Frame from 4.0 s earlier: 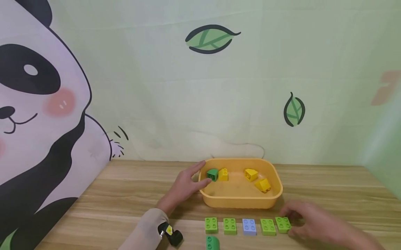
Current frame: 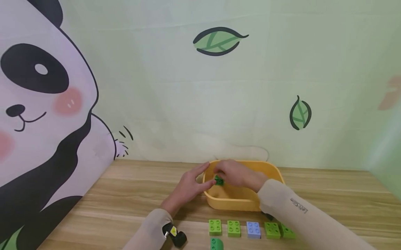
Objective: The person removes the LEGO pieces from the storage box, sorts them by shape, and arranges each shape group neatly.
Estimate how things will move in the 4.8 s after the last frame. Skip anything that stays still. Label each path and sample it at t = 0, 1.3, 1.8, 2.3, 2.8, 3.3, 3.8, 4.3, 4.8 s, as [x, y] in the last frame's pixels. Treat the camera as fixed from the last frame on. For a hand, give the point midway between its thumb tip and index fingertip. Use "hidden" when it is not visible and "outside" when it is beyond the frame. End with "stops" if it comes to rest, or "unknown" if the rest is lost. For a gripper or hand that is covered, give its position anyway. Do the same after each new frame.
dark green curved brick: [219, 180] [220, 177] [229, 176] [235, 191] [240, 210] [241, 219] [241, 233] [244, 244] [245, 248]
right hand: [212, 172] [215, 171] [222, 171] [227, 185] [230, 202] [231, 210] [231, 224] [233, 237] [235, 241]

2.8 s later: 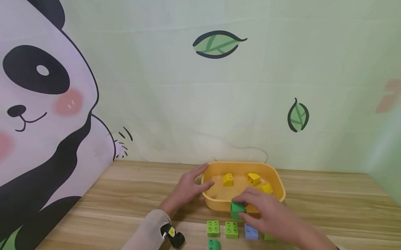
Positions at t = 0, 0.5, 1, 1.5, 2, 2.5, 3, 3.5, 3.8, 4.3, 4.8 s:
dark green curved brick: [238, 210] [239, 219] [238, 233] [241, 244] [243, 248] [245, 247] [241, 248] [236, 246] [234, 245] stops
right hand: [228, 203] [230, 211] [229, 225] [231, 237] [233, 242] [231, 241] [232, 244] [228, 239] [227, 238] stops

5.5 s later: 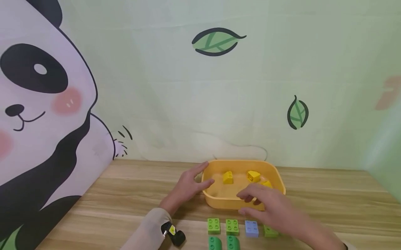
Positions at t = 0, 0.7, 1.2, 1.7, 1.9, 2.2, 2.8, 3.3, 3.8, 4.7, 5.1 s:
yellow sloped brick: [228, 178] [228, 178] [228, 178] [229, 182] [229, 184] [231, 183] [231, 185] [232, 184] [236, 181] [245, 200] [250, 214]
right hand: [232, 199] [229, 169] [223, 169] [224, 174] [224, 174] [225, 172] [223, 176] [224, 179] [228, 176] [236, 194] [240, 206]

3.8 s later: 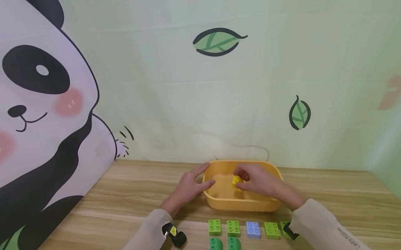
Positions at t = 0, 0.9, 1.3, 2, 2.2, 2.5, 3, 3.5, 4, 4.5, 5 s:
yellow sloped brick: [237, 182] [246, 201] [251, 215] [257, 233] [257, 236] [258, 240] [256, 243] stops
right hand: [229, 177] [237, 195] [241, 207] [247, 225] [248, 228] [248, 232] [247, 237] [246, 237] [245, 237] [248, 232] [250, 205]

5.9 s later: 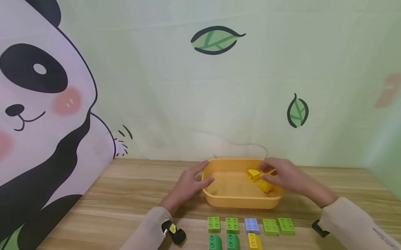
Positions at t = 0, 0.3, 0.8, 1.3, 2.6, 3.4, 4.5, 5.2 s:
yellow sloped brick: [253, 175] [253, 175] [253, 174] [252, 176] [255, 181] [260, 206] [270, 212] [278, 225]
right hand: [252, 171] [250, 170] [246, 171] [243, 172] [247, 178] [252, 200] [260, 206] [266, 216]

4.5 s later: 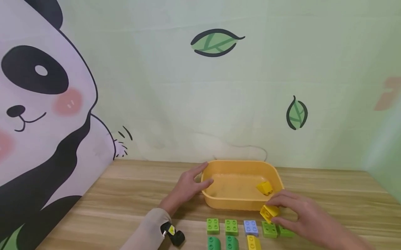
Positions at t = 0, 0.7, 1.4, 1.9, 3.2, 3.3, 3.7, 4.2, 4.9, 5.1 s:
yellow sloped brick: [269, 213] [277, 226] [285, 240] [286, 243] [273, 245] stops
right hand: [259, 207] [265, 218] [271, 233] [269, 237] [263, 237] [263, 237] [263, 237] [266, 217] [259, 181] [259, 180]

